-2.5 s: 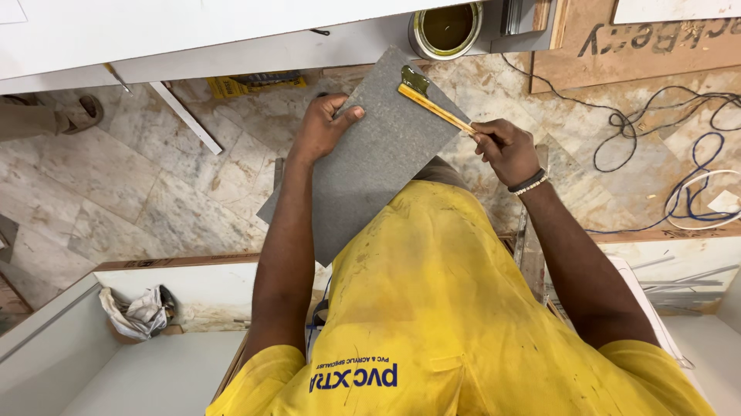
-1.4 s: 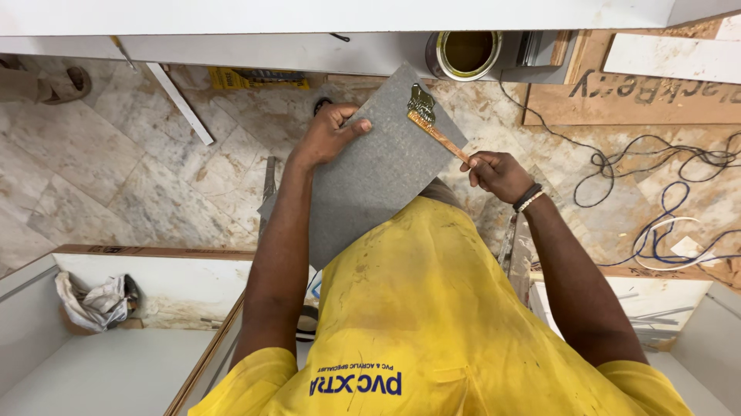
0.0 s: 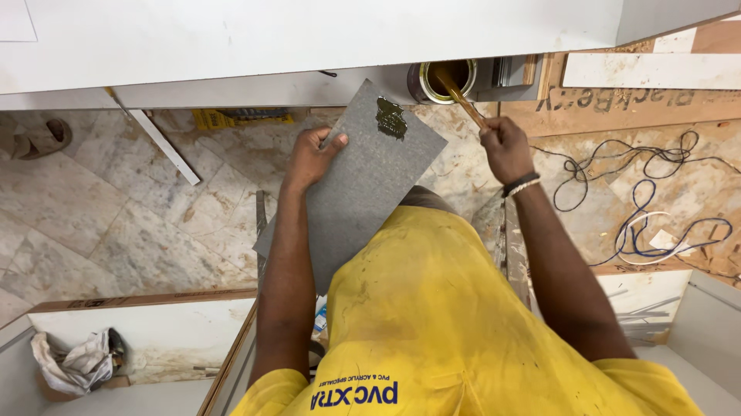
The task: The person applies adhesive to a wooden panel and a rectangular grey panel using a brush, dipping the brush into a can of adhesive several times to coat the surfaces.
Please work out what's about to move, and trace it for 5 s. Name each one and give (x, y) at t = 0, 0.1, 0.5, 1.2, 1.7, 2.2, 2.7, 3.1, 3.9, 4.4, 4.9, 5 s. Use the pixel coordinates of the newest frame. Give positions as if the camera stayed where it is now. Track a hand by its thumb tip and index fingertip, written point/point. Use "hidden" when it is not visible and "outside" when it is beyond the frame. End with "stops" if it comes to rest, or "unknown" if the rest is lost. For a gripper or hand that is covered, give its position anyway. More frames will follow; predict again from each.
rectangular grey panel: (351, 191) (352, 190) (353, 190) (361, 187) (362, 183) (363, 179) (378, 170) (374, 177) (377, 143) (312, 132) (212, 94) (211, 90)
wooden adhesive stick (brush): (462, 101) (462, 102) (464, 108) (463, 102) (468, 102) (466, 101) (439, 135) (424, 161) (437, 106) (360, 75) (289, 65) (286, 55)
left hand: (347, 137)/(345, 146) (349, 135)/(347, 143) (354, 137)/(351, 145) (364, 135)/(361, 138) (364, 131)/(358, 140) (367, 128)/(362, 132) (385, 122)/(382, 119) (387, 133)/(383, 133) (341, 106)/(338, 117) (257, 91)/(264, 105) (142, 50)/(159, 67) (144, 44)/(157, 58)
right hand: (485, 130)/(482, 128) (480, 136)/(477, 133) (480, 136)/(464, 137) (485, 127)/(467, 137) (483, 128)/(462, 142) (480, 136)/(465, 147) (463, 160)/(454, 172) (445, 185)/(438, 198) (477, 135)/(475, 118) (411, 103)/(414, 97) (343, 91)/(344, 90) (342, 81)/(340, 85)

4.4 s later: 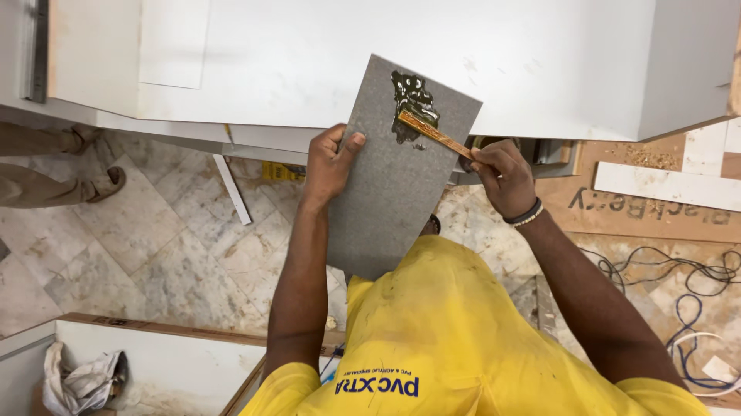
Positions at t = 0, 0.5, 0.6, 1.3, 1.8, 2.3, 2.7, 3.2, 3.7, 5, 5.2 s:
rectangular grey panel: (394, 170) (328, 132) (327, 130) (346, 135) (315, 146) (322, 175) (318, 178) (318, 186) (314, 176) (314, 170) (312, 169)
wooden adhesive stick (brush): (437, 135) (381, 124) (381, 116) (403, 154) (404, 70) (402, 127) (423, 143) (410, 85) (394, 90) (412, 153) (417, 177)
left hand: (362, 133)/(362, 145) (295, 96)/(297, 110) (297, 93)/(296, 104) (326, 99)/(319, 87) (319, 125)/(319, 100) (324, 155)/(328, 134) (320, 160)/(325, 140) (326, 167)/(331, 143) (329, 158)/(331, 137) (321, 150)/(323, 134) (313, 148)/(317, 132)
right hand: (473, 161)/(477, 156) (419, 146)/(419, 147) (420, 139)/(417, 143) (441, 166)/(437, 173) (458, 91)/(448, 81) (455, 137)/(441, 131) (468, 152)/(462, 145) (458, 100)/(453, 99) (443, 101)/(435, 96) (466, 148)/(449, 144) (475, 165)/(459, 163)

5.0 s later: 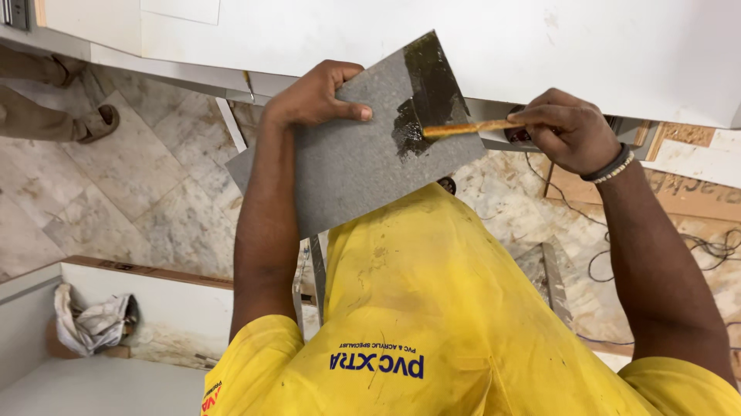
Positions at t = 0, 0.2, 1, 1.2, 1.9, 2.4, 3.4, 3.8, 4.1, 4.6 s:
rectangular grey panel: (359, 141) (354, 139) (352, 138) (350, 130) (374, 100) (373, 93) (376, 106) (418, 28) (439, 72) (444, 90)
wooden adhesive stick (brush): (470, 127) (473, 154) (471, 69) (456, 76) (463, 52) (467, 44) (428, 53) outside outside (487, 18)
left hand: (370, 119)/(369, 98) (360, 115)/(360, 94) (361, 116)/(361, 89) (356, 105)/(356, 78) (359, 65)/(350, 41) (356, 57)/(345, 42) (363, 84)/(357, 73) outside (421, 42)/(418, 33) (418, 80)/(421, 58)
right hand: (536, 126)/(516, 120) (542, 146)/(524, 142) (538, 82)/(523, 76) (519, 82)/(502, 71) (495, 104)/(491, 90) (492, 109)/(488, 89) (455, 112)/(454, 91) (491, 54)/(499, 21) (467, 69)/(468, 50) (475, 94)/(486, 71)

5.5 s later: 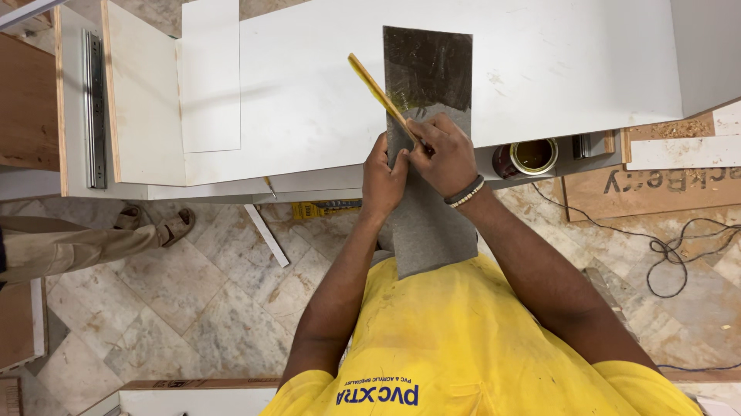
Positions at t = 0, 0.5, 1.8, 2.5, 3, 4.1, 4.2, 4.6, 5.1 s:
rectangular grey panel: (431, 148) (428, 153) (427, 153) (426, 158) (424, 148) (395, 148) (396, 151) (394, 162) (394, 150)
wooden adhesive stick (brush): (381, 96) (427, 108) (388, 138) (421, 119) (397, 141) (464, 71) (460, 62) (432, 111) (443, 102)
left hand: (407, 149)/(402, 129) (411, 164)/(409, 146) (408, 178)/(404, 162) (410, 188)/(411, 172) (403, 186)/(403, 177) (357, 184)/(359, 162) stops
right hand: (420, 143)/(416, 121) (450, 153)/(448, 131) (429, 176)/(421, 157) (451, 157)/(446, 140) (441, 179)/(431, 159) (522, 98)/(509, 92) (510, 85)/(496, 76) (489, 123)/(471, 114) (494, 127)/(481, 119)

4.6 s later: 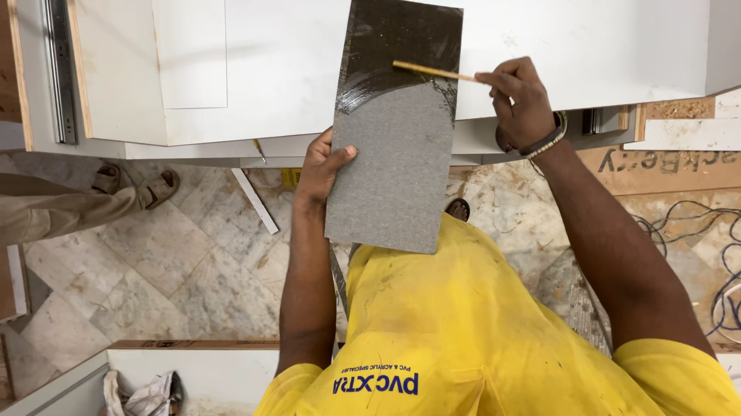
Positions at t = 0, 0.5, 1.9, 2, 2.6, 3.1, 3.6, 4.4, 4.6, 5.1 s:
rectangular grey panel: (394, 127) (393, 114) (404, 119) (407, 112) (403, 94) (423, 82) (427, 68) (432, 86) (430, 90) (419, 80)
wooden adhesive stick (brush): (437, 72) (450, 62) (452, 83) (452, 91) (444, 142) (443, 81) (471, 63) (453, 65) (449, 71) (400, 87)
left hand: (354, 148)/(359, 127) (351, 149)/(353, 125) (369, 140)/(372, 118) (370, 139)/(374, 117) (371, 128)/(373, 113) (404, 133)/(406, 116) (418, 143)/(417, 114) (420, 147)/(416, 115) (424, 147)/(423, 111) (425, 164)/(409, 111)
right hand: (498, 88)/(479, 78) (502, 93)/(489, 83) (503, 118)/(487, 98) (503, 127)/(487, 107) (498, 163)/(485, 150) (475, 131)/(471, 115) (476, 127)/(479, 113) (466, 120)/(468, 106) (463, 123)/(465, 107) (432, 143)/(427, 123)

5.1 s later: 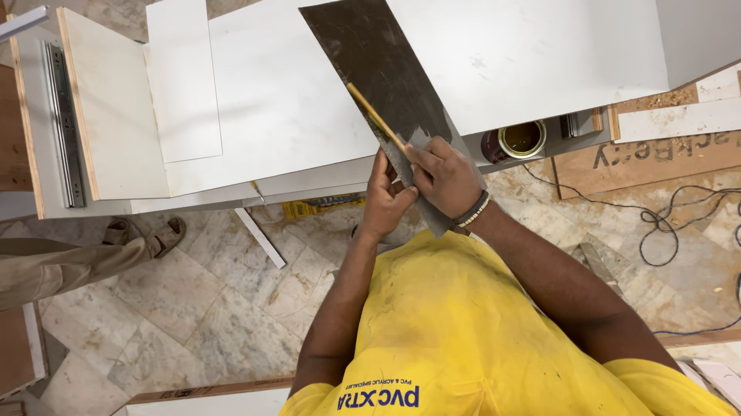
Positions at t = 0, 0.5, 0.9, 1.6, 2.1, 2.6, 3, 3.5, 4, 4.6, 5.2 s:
rectangular grey panel: (396, 110) (432, 134) (412, 131) (422, 125) (427, 127) (440, 130) (439, 129) (441, 129) (442, 129) (444, 131) (431, 123)
wooden adhesive stick (brush): (377, 119) (457, 106) (481, 135) (547, 145) (544, 162) (542, 163) (536, 170) (533, 165) (536, 168) (508, 156) (480, 158)
left hand: (412, 187)/(391, 139) (400, 190)/(393, 148) (364, 171)/(367, 130) (375, 176)/(377, 136) (379, 181)/(383, 141) (387, 178)/(392, 141) (387, 183)/(390, 144) (389, 182)/(394, 145) (389, 182)/(395, 145) (396, 183)/(397, 149) (382, 178)/(383, 139)
right hand: (415, 167)/(408, 149) (477, 162)/(477, 145) (522, 170)/(516, 161) (579, 161)/(574, 156) (560, 190)/(560, 183) (550, 193)/(536, 190) (542, 193)/(520, 195) (545, 191)/(526, 194) (551, 192)/(527, 191) (537, 185)/(529, 180) (515, 177)/(508, 186)

